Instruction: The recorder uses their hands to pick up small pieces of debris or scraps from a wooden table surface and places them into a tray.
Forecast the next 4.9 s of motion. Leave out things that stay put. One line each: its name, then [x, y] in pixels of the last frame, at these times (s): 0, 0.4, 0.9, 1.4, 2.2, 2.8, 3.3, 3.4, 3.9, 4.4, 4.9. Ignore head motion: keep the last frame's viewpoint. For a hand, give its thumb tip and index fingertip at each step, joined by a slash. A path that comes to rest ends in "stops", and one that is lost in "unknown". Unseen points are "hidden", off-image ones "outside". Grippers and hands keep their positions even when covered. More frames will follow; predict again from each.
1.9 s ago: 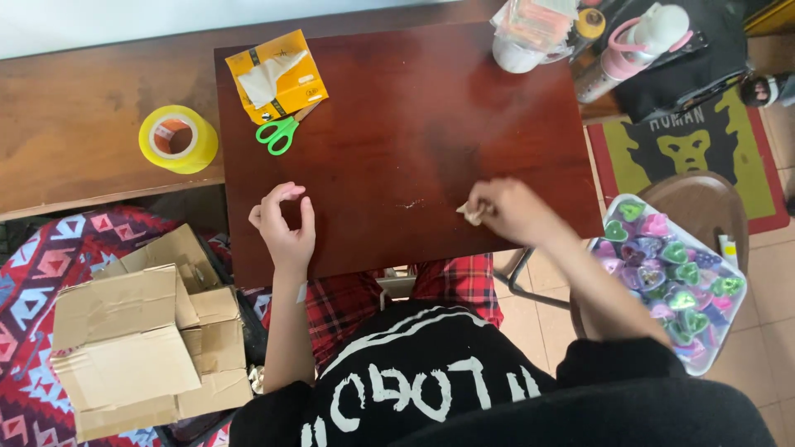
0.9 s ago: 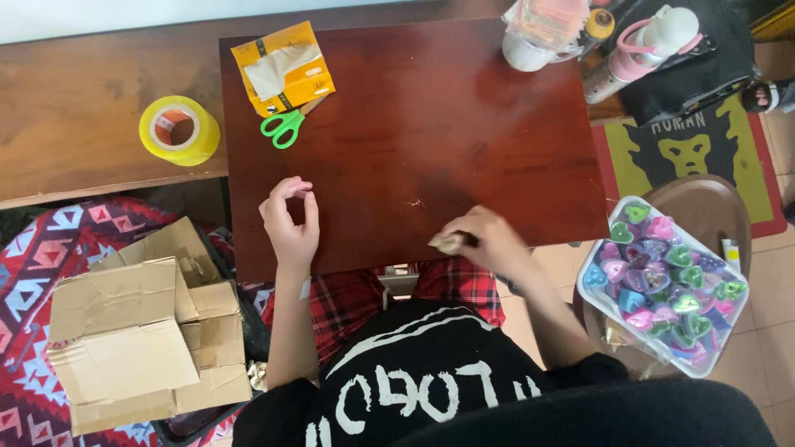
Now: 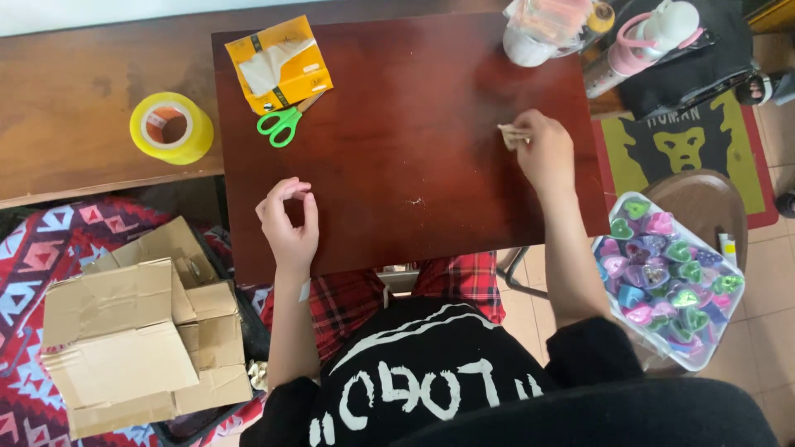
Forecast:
crumpled beige tissue wad: [512, 134] [447, 196] [440, 194] [430, 201] [397, 195] [432, 144] [388, 187] [392, 198] [428, 203] [409, 216] [433, 213]
left hand: [310, 196]/[297, 183] [313, 194]/[306, 180] [322, 193]/[318, 181] [321, 195]/[315, 180] [322, 198]/[313, 181] [322, 195]/[314, 182] [402, 236]/[398, 245] [391, 214]/[387, 216] [369, 193]/[365, 194] stops
right hand: [518, 133]/[521, 125] [460, 200]/[458, 186] [448, 199]/[447, 180] [430, 211]/[423, 189] [402, 198]/[391, 194] [426, 147]/[428, 140] [400, 194]/[385, 180] [405, 218]/[389, 194] [437, 204]/[433, 204] [425, 217]/[411, 219] [446, 216]/[436, 213]

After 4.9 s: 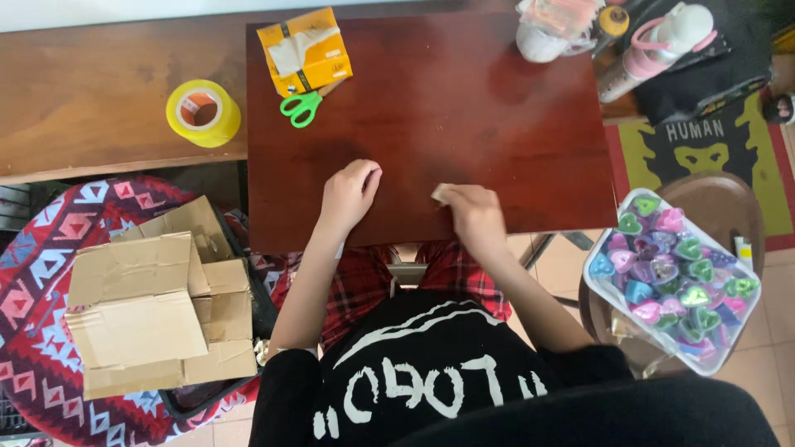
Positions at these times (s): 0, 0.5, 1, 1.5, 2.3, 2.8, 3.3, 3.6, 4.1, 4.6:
crumpled beige tissue wad: [441, 194] [441, 141] [427, 112] [444, 65] [412, 57] [438, 111] [445, 105] [413, 138] [421, 86] [454, 100]
yellow tissue pack: [304, 52] [304, 52] [304, 52] [304, 52] [304, 52] [304, 52] [304, 44] [307, 36] [320, 63] [317, 62]
left hand: [379, 173]/[376, 174] [378, 172]/[374, 171] [372, 134]/[373, 133] [370, 130]/[371, 124] [341, 104]/[328, 84] [309, 86]/[302, 79] [294, 60]/[284, 48] [319, 54]/[298, 14] [302, 12]/[301, 13] [309, 18]/[309, 16]
right hand: [453, 197]/[443, 193] [453, 146]/[443, 146] [438, 113]/[429, 112] [451, 67]/[448, 62] [417, 58]/[413, 62] [451, 112]/[444, 110] [454, 106]/[452, 107] [428, 133]/[423, 134] [436, 78]/[428, 78] [460, 111]/[455, 105]

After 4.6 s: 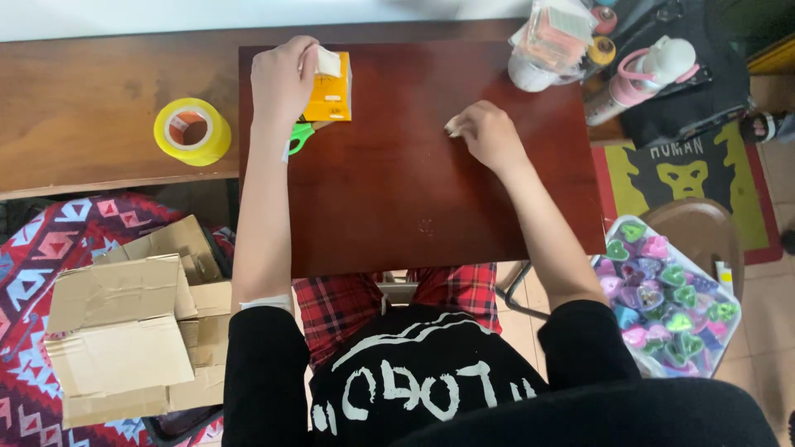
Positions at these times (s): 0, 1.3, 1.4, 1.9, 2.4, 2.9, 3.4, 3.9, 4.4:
crumpled beige tissue wad: [453, 127] [430, 166] [416, 181] [467, 182] [434, 198] [436, 208] [418, 223] [434, 195] [431, 181]
yellow tissue pack: [319, 88] [308, 71] stops
left hand: [312, 45]/[312, 43] [413, 246]/[443, 255] [407, 226]/[445, 239] [405, 215]/[446, 228] [403, 213]/[442, 226] [403, 213]/[442, 227] [402, 215]/[436, 223] [403, 215]/[441, 226] [395, 217]/[439, 229]
right hand: [459, 138]/[454, 132] [443, 170]/[429, 162] [435, 183]/[418, 173] [479, 186]/[470, 176] [451, 199]/[436, 188] [451, 211]/[436, 204] [442, 225]/[429, 214] [455, 199]/[441, 189] [445, 181]/[429, 170]

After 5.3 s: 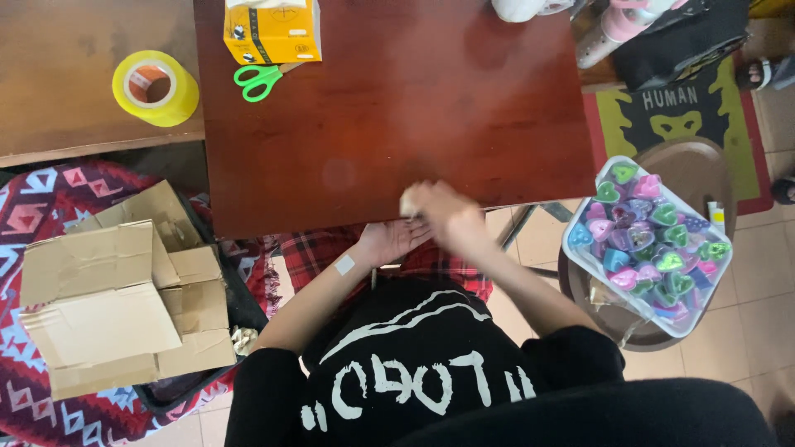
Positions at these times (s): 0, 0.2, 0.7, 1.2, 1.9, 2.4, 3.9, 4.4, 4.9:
crumpled beige tissue wad: [410, 202] [430, 192] [391, 229] [392, 225] [472, 146] [432, 201] [696, 226] [670, 230] [559, 141]
left hand: [387, 199]/[427, 207] [391, 201]/[431, 208] [397, 208]/[427, 214] [386, 210]/[417, 214] [400, 209]/[436, 215] [414, 217]/[449, 225] [646, 206]/[669, 199] [647, 233]/[666, 218] [426, 123]/[408, 68]
right hand: [433, 203]/[415, 191] [449, 191]/[431, 186] [417, 235]/[393, 226] [413, 225]/[392, 215] [492, 152]/[476, 139] [443, 207]/[432, 195] [684, 230]/[687, 234] [662, 233]/[676, 229] [562, 148]/[567, 144]

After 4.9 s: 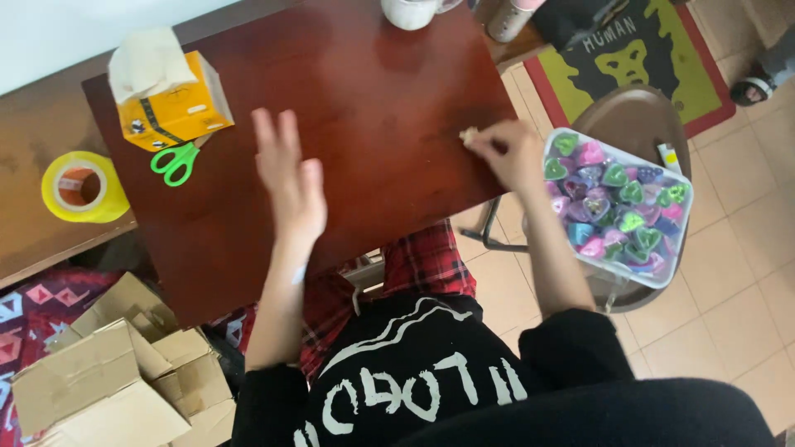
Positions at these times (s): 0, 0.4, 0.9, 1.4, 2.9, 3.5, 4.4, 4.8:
crumpled beige tissue wad: [470, 137] [412, 102] [472, 77] [496, 114] [374, 88] [408, 151] [421, 159] [411, 142]
left hand: [318, 163]/[288, 114] [264, 180]/[232, 141] [258, 182]/[232, 142] [256, 185]/[234, 144] [315, 184]/[305, 160] [370, 169]/[353, 142] [325, 207]/[331, 176] [393, 226]/[425, 230]
right hand: [475, 143]/[478, 138] [428, 105]/[418, 109] [479, 83]/[474, 77] [496, 123]/[494, 114] [387, 82]/[380, 85] [423, 148]/[412, 146] [431, 166]/[420, 161] [423, 147]/[413, 140]

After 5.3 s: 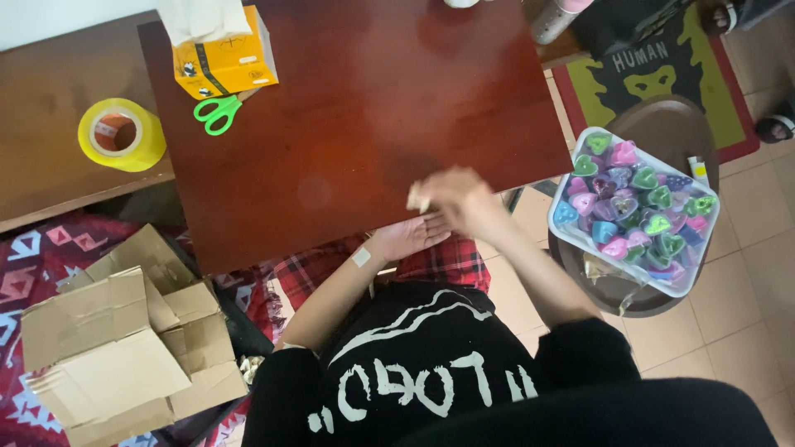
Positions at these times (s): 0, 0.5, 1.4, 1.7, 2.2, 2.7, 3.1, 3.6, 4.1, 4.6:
crumpled beige tissue wad: [417, 199] [409, 182] [405, 154] [406, 217] [410, 210] [439, 230] [507, 229] [593, 228] [681, 227] [457, 186]
left hand: [420, 198]/[448, 211] [417, 198]/[445, 207] [405, 190]/[446, 198] [392, 202]/[424, 205] [400, 201]/[425, 200] [452, 240]/[460, 219] [578, 168]/[615, 182] [591, 197]/[619, 209] [581, 213]/[597, 210] [397, 149]/[452, 129]
right hand: [431, 191]/[416, 198] [425, 187]/[410, 181] [418, 151]/[406, 146] [425, 216]/[412, 217] [431, 210]/[411, 207] [456, 240]/[440, 232] [603, 233]/[612, 225] [628, 247]/[632, 240] [662, 247]/[669, 236] [449, 196]/[461, 183]

